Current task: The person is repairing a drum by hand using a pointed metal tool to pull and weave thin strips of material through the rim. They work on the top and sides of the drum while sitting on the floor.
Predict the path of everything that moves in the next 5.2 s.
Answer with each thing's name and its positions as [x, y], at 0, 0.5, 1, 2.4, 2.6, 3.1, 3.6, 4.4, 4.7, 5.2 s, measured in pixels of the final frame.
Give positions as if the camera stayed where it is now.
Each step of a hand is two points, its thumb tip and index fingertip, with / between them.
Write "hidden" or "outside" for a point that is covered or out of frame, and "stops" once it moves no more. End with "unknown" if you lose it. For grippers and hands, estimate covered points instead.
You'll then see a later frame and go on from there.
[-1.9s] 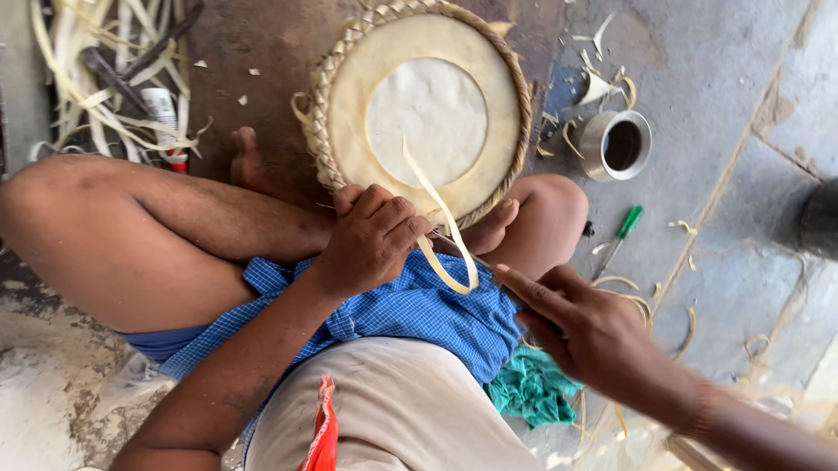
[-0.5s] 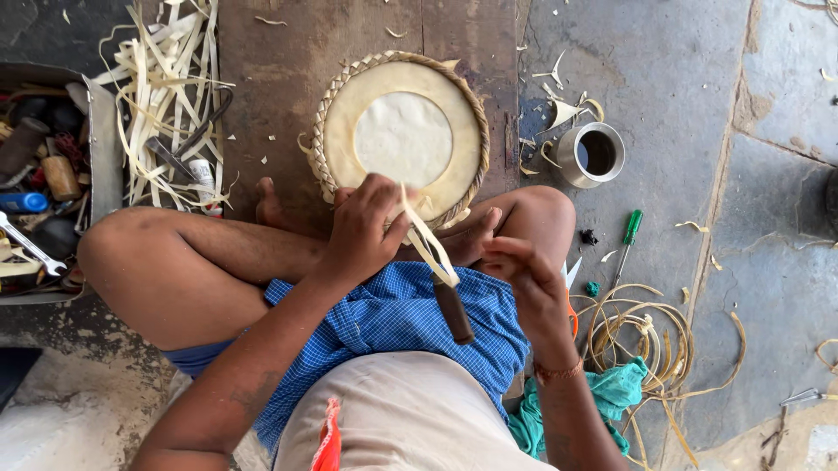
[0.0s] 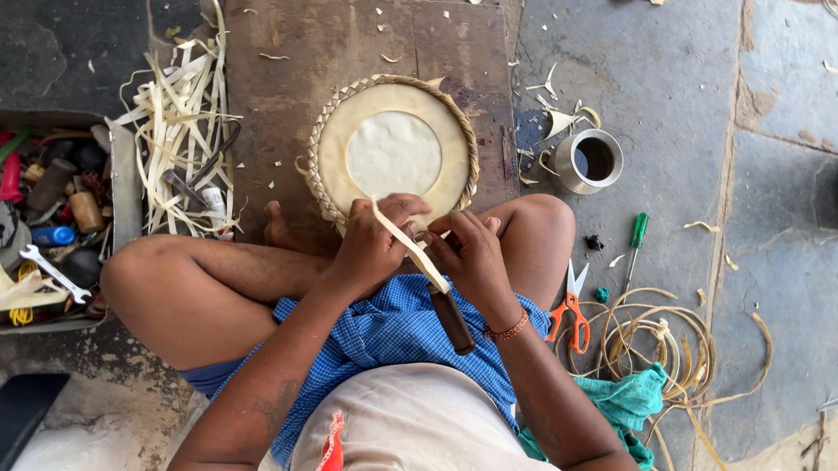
metal awl with dark wooden handle: [448, 314] [448, 314] [430, 281] [435, 306] [435, 306] [435, 306] [432, 289] hidden hidden [480, 293]
thin pale rawhide lacing strip: [412, 249] [409, 271] [424, 293] [435, 286] [436, 284] [441, 289] [415, 305] [438, 310] [432, 294] [416, 292]
left hand: [420, 226]/[425, 210] [414, 240]/[411, 233] [403, 238]/[398, 234] [407, 234]/[401, 229] [405, 234]/[402, 224] [402, 251]/[412, 227] [396, 243]/[413, 226] [405, 239]/[401, 226] [406, 232]/[398, 218] [393, 250]/[404, 227]
right hand: [429, 237]/[435, 233] [432, 273]/[440, 251] [417, 292]/[417, 281] [419, 234]/[416, 224] [414, 234]/[423, 224] [436, 242]/[438, 230] [422, 324]/[418, 295] [414, 257]/[422, 256] [422, 257]/[427, 282] [414, 251]/[416, 272]

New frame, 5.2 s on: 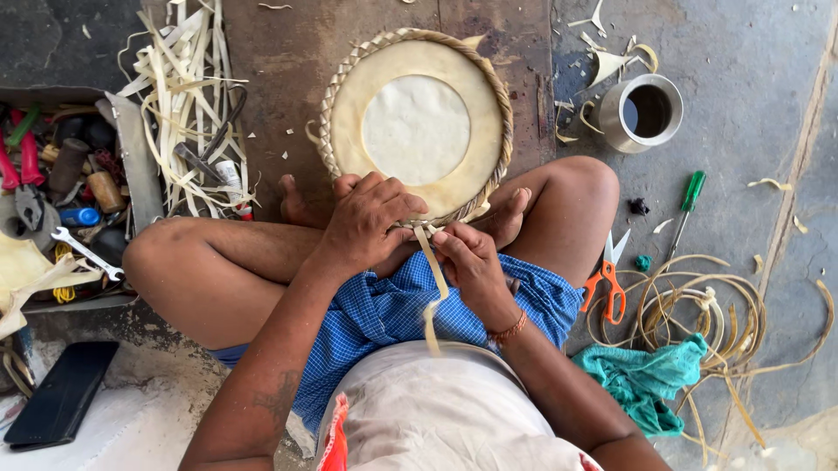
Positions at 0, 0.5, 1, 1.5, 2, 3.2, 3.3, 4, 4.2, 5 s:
small drum with hide head and braided rim: [415, 128] [419, 119] [411, 139] [409, 135] [406, 138] [409, 140] [408, 147] [425, 154] [422, 150] [424, 140]
metal awl with dark wooden handle: [509, 284] [454, 266] [504, 229] [487, 200] [464, 195] [460, 218] [460, 218] [460, 218] [460, 218] [450, 209]
thin pale rawhide lacing strip: [439, 281] [481, 304] [390, 5] [402, 2] [406, 9] [507, 207] [524, 207] [442, 67] [424, 60] [426, 82]
left hand: [414, 235]/[426, 212] [424, 213]/[435, 201] [434, 87]/[404, 98] [430, 83]/[407, 96] [428, 88]/[410, 103] [425, 122]/[423, 113] [429, 116]/[418, 108] [455, 136]/[445, 122] [445, 120]/[429, 122] [445, 123]/[429, 128]
right hand: [437, 237]/[439, 259] [476, 292]/[472, 267] [510, 260]/[516, 211] [481, 225]/[487, 172] [461, 215]/[480, 165] [583, 301]/[566, 295] [600, 293]/[587, 291] [458, 143]/[456, 130] [462, 164]/[475, 163] [437, 235]/[461, 206]

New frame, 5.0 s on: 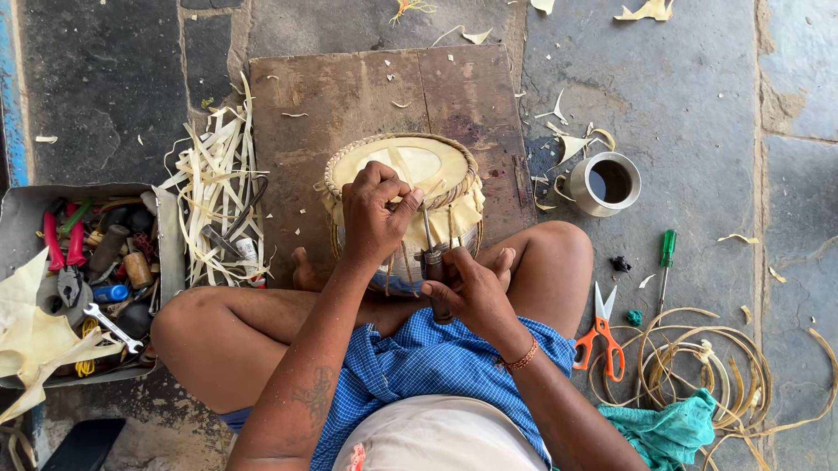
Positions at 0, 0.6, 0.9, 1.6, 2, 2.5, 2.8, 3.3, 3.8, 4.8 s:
small drum with hide head and braided rim: [405, 209] [407, 211] [410, 210] [410, 219] [409, 213] [417, 215] [425, 221] [418, 216] [422, 208] [422, 221]
metal awl with dark wooden handle: [433, 267] [464, 281] [495, 304] [487, 331] [487, 331] [487, 331] [487, 331] [486, 336] [520, 278] [486, 279]
thin pale rawhide lacing strip: [399, 164] [412, 171] [417, 182] [428, 192] [446, 266] [441, 331] [435, 322] [444, 310] stops
left hand: [420, 194]/[408, 199] [427, 198]/[414, 197] [427, 212]/[427, 201] [424, 218]/[422, 193] [424, 218]/[415, 195] [440, 211]/[432, 204] [440, 216]/[438, 213] [448, 200]/[440, 198] [450, 215]/[428, 198] [458, 229]/[423, 206]
right hand: [423, 290]/[443, 264] [454, 305]/[464, 277] [479, 312]/[494, 291] [457, 238]/[466, 237] [457, 332]/[472, 329] [440, 235]/[458, 237] [437, 253]/[453, 255] [499, 345]/[493, 319] [505, 297]/[512, 258] [466, 297]/[479, 256]

